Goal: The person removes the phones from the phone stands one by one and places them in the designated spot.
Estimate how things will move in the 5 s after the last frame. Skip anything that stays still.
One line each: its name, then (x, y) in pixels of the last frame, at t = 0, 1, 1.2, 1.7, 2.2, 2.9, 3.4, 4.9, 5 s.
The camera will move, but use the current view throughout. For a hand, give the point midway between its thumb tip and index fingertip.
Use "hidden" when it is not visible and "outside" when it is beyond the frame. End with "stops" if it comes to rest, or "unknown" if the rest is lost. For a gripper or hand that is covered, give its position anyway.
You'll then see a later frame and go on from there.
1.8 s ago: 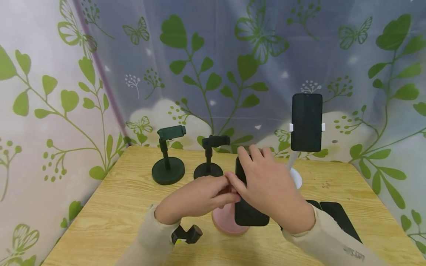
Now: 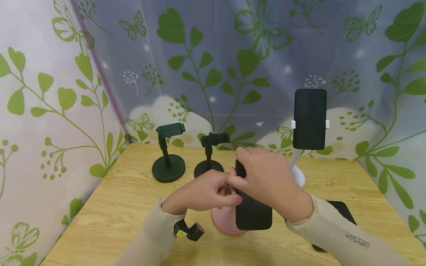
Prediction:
black smartphone: (253, 194) (255, 198) (254, 201) (256, 213) (255, 212) (255, 212) (280, 213) (287, 212) (287, 214)
right hand: (242, 169) (243, 172) (242, 174) (241, 185) (241, 184) (247, 182) (280, 185) (271, 188) (269, 189)

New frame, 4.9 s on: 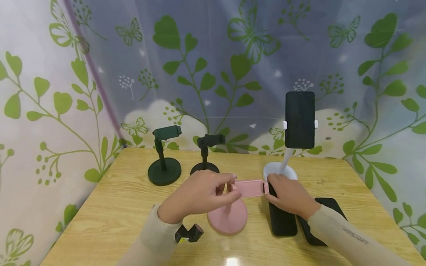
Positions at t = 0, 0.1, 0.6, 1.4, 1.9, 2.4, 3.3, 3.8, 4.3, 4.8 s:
black smartphone: (282, 210) (282, 211) (282, 215) (281, 216) (284, 218) (287, 220) stops
pink phone stand: (230, 204) (230, 204) (227, 204) (228, 203) (229, 203) (229, 203) (228, 204) (229, 204) (231, 203) (239, 193)
left hand: (234, 190) (234, 190) (233, 191) (233, 191) (233, 191) (233, 191) (233, 193) (234, 190) (236, 189) (244, 167)
right hand: (266, 187) (264, 188) (262, 191) (259, 193) (266, 198) (265, 193) (262, 173) (264, 169) (271, 166) (281, 164)

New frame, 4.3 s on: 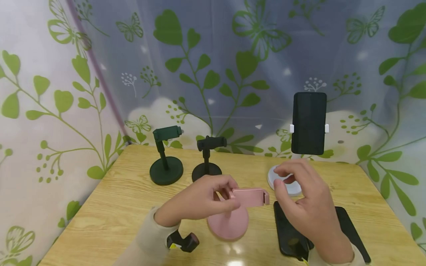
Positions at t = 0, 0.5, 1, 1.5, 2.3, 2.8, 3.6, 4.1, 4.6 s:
pink phone stand: (230, 211) (244, 202) (261, 169) (254, 164) (243, 162) stops
left hand: (236, 196) (245, 173) (245, 140) (244, 142) (236, 172) (237, 170) (229, 166) (226, 167) (222, 169)
right hand: (273, 175) (285, 173) (297, 172) (298, 172) (288, 169) (281, 170) (275, 169) (289, 153) (321, 116)

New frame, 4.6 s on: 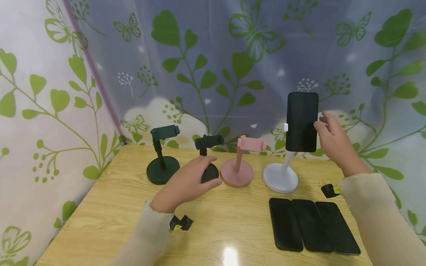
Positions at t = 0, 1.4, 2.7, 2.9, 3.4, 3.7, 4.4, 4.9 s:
white phone stand: (288, 160) (299, 158) (224, 226) (227, 231) (227, 233) (227, 232) (226, 219) (226, 220)
black smartphone: (302, 122) (323, 113) (230, 179) (233, 184) (233, 186) (232, 186) (236, 179) (236, 178)
left hand: (219, 167) (220, 173) (210, 193) (213, 195) (212, 197) (215, 196) (221, 189) (212, 190)
right hand: (314, 115) (326, 123) (243, 179) (247, 183) (240, 174) (238, 172) (241, 175) (242, 172)

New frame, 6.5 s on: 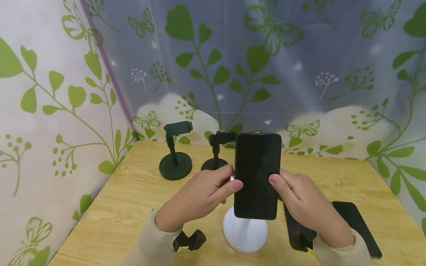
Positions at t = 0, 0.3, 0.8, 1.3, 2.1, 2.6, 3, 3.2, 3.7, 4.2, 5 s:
left hand: (236, 184) (236, 181) (238, 183) (242, 184) (241, 184) (241, 184) (239, 189) (232, 192) (231, 188) (230, 191) (248, 181)
right hand: (272, 184) (273, 183) (280, 151) (243, 140) (242, 150) (243, 151) (240, 151) (240, 150) (242, 151) (239, 152) (243, 151)

